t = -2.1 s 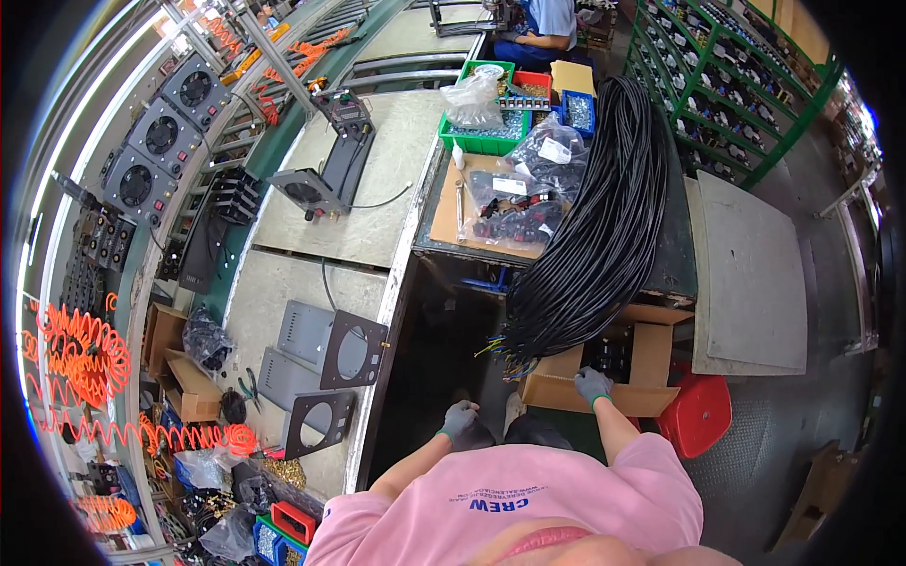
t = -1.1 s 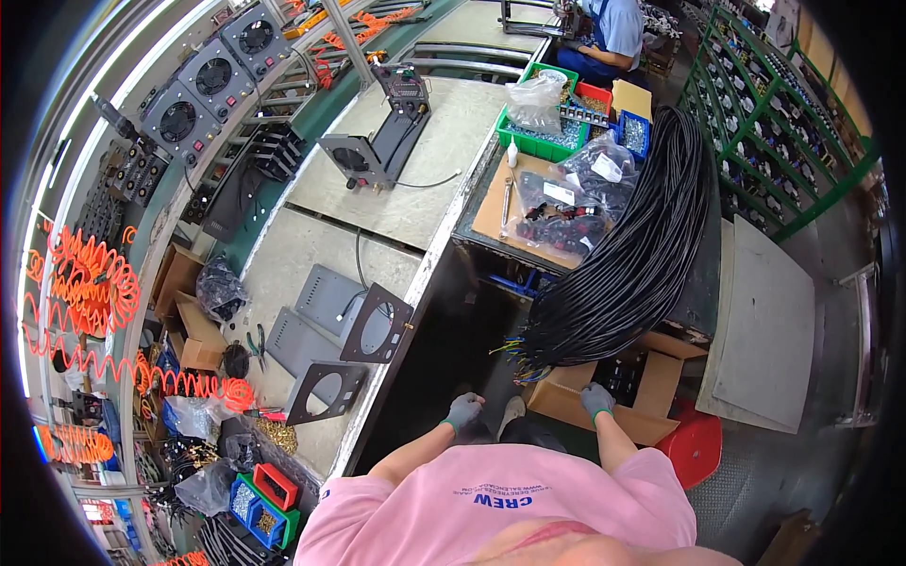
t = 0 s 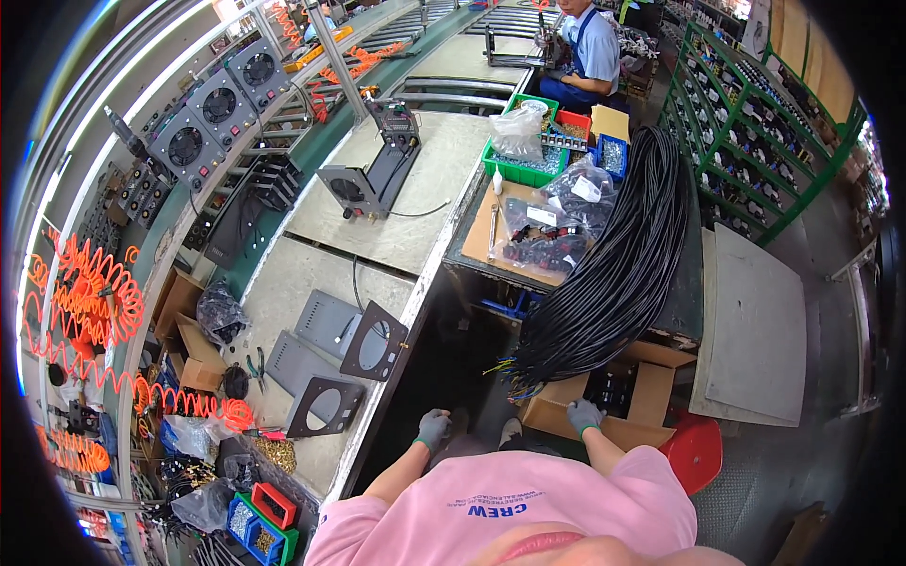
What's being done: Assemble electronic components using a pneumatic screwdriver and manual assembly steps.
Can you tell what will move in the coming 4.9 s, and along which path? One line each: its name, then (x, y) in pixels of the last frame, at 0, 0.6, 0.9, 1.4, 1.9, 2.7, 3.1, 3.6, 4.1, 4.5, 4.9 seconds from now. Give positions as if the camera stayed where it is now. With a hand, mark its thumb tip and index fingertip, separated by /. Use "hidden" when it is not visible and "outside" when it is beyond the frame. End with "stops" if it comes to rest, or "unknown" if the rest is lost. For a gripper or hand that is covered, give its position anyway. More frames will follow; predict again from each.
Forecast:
brass solenoid valve with hose and wire: hidden hidden hidden hidden hidden hidden (232, 455) (274, 462) (287, 470) stops
left hand: (449, 423)/(450, 414) (408, 459)/(408, 457) (401, 492)/(397, 486) (316, 480)/(315, 472) (217, 478)/(215, 477) (197, 466)/(188, 464) (233, 462)/(225, 452) (274, 474)/(275, 461) (293, 479)/(290, 468) stops
right hand: (573, 405)/(576, 406) (571, 402)/(571, 399) (553, 398)/(547, 395) (504, 413)/(500, 409) (423, 434)/(422, 429) (383, 470)/(389, 462) (235, 473)/(240, 460) (280, 465)/(283, 460) (289, 471)/(289, 458) (296, 468)/(297, 455) (287, 470)/(287, 455)

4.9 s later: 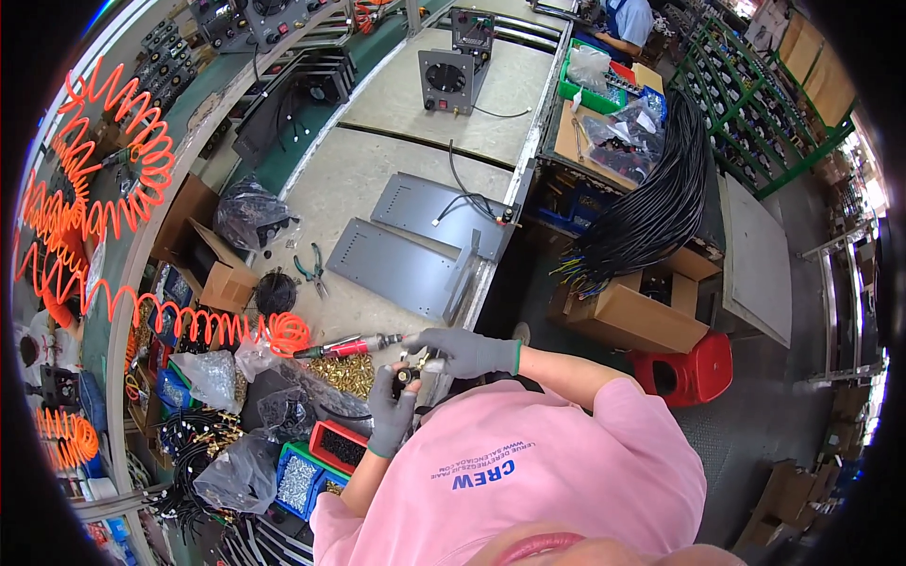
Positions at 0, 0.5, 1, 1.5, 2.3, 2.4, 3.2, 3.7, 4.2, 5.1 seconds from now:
brass solenoid valve with hose and wire: (409, 372) (405, 374) (392, 377) (423, 353) (417, 341) (414, 345) (397, 355) (397, 354) (392, 364) (287, 299)
left hand: (416, 384)/(408, 372) (414, 383)/(405, 369) (399, 385)/(388, 372) (410, 375)/(385, 360) (308, 367)/(302, 366) (309, 362)/(303, 360) (327, 356)/(328, 349) (374, 345)/(379, 334) (373, 358)/(377, 344) (310, 295)/(301, 279)
right hand: (423, 367)/(411, 350) (423, 365)/(422, 358) (423, 354)/(413, 342) (421, 334)/(408, 334) (425, 325)/(419, 325) (423, 330)/(419, 327) (411, 342)/(406, 338) (414, 342)/(410, 336) (404, 352)/(405, 343) (450, 367)/(441, 351)

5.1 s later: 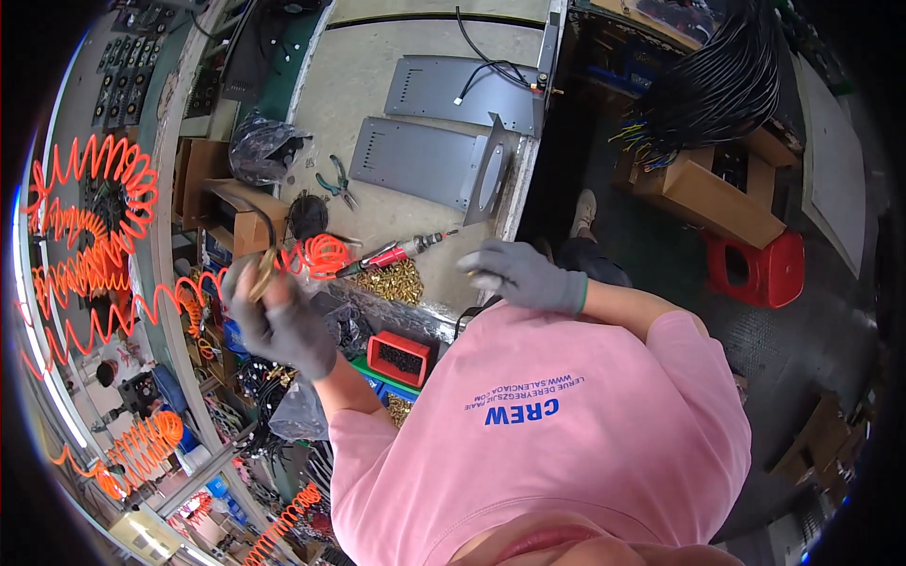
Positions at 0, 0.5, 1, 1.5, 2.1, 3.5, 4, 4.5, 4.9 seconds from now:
gray L-shaped metal chassis with round cutout: (432, 163) (435, 169) (430, 172) (458, 165) (468, 168) (457, 166) stops
brass solenoid valve with hose and wire: (263, 275) (483, 172) (488, 169) (522, 163) (535, 169) (524, 159) stops
left hand: (284, 262)/(273, 245) (485, 175)/(491, 172) (496, 169)/(495, 159) (526, 161)/(524, 162) (543, 182)/(542, 172) (530, 177)/(529, 160) (520, 158)/(526, 158) stops
right hand: (481, 283)/(469, 265) (518, 185)/(521, 178) (508, 176)/(510, 173) (537, 172)/(537, 167) (554, 171)/(555, 167) (534, 170)/(535, 170) stops

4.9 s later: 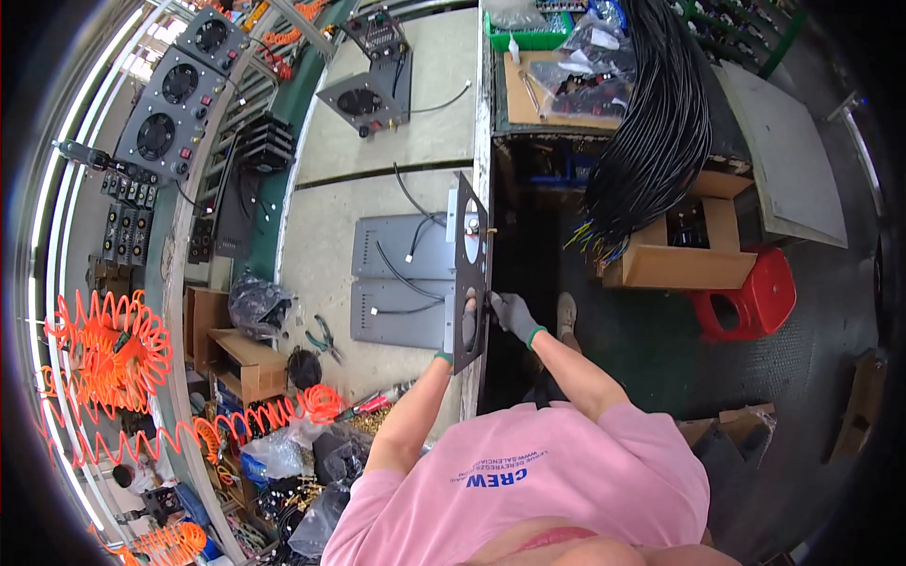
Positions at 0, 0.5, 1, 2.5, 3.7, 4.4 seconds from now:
right hand: (489, 298)/(492, 301) (502, 287)/(495, 291) (495, 293)/(493, 288) (491, 305)/(495, 303) (461, 235)/(457, 213) (458, 240)/(448, 218)

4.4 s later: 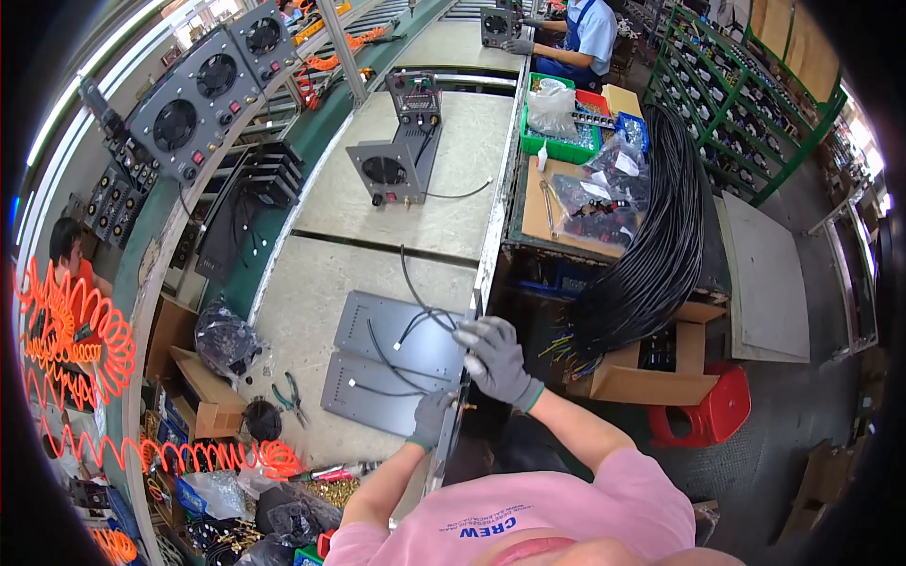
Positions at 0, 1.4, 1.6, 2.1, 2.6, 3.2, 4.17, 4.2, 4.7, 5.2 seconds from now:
brass solenoid valve with hose and wire: (454, 403) (447, 383) (447, 383) (447, 383) (447, 383) (447, 383) (446, 403) (448, 404) (460, 406) (462, 404)
silver wrench: (548, 209) (548, 209) (548, 209) (548, 209) (548, 209) (546, 203) (501, 385) (501, 387) (484, 407) (488, 405)
left hand: (457, 408)/(454, 397) (427, 369)/(423, 362) (429, 373)/(424, 365) (426, 372)/(421, 364) (421, 372)/(416, 366) (424, 367)/(417, 361) (436, 392)/(437, 381) (436, 394)/(437, 384) (449, 416)/(445, 406) (467, 424)/(459, 405)
right hand: (467, 358)/(461, 334) (416, 84)/(427, 64) (412, 85)/(423, 68) (458, 158)/(458, 143) (550, 232)/(557, 221) (544, 221)/(550, 226) (527, 383)/(523, 397) (521, 383)/(519, 399) (492, 395)/(499, 411) (493, 392)/(494, 409)

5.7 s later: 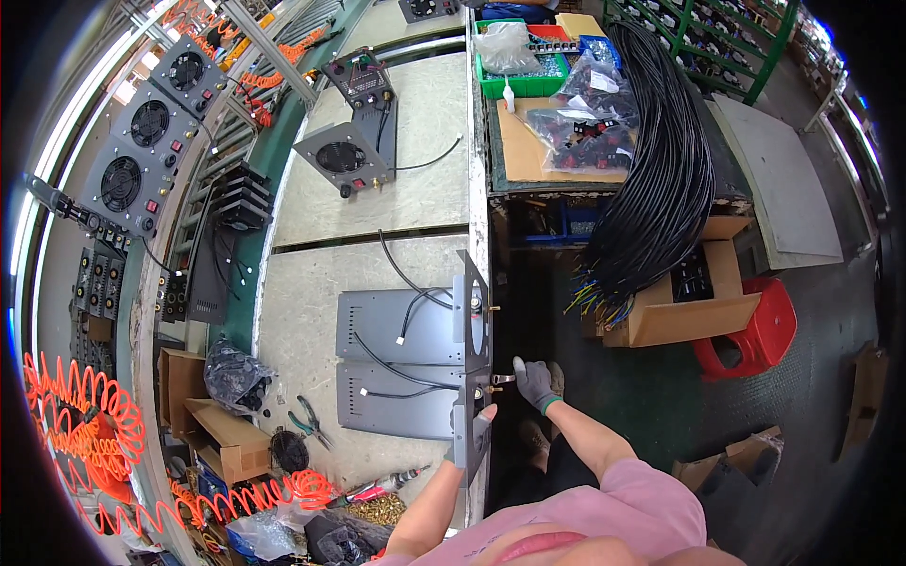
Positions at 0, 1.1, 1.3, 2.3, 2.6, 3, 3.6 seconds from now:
silver wrench: (510, 378) (517, 382) (513, 388) (507, 407) (507, 416) stops
right hand: (516, 362)/(522, 379) (524, 361)/(528, 376) (519, 366)/(524, 381) (509, 418)/(509, 428) (512, 425)/(508, 448) (514, 428)/(503, 449) (514, 428)/(511, 445)

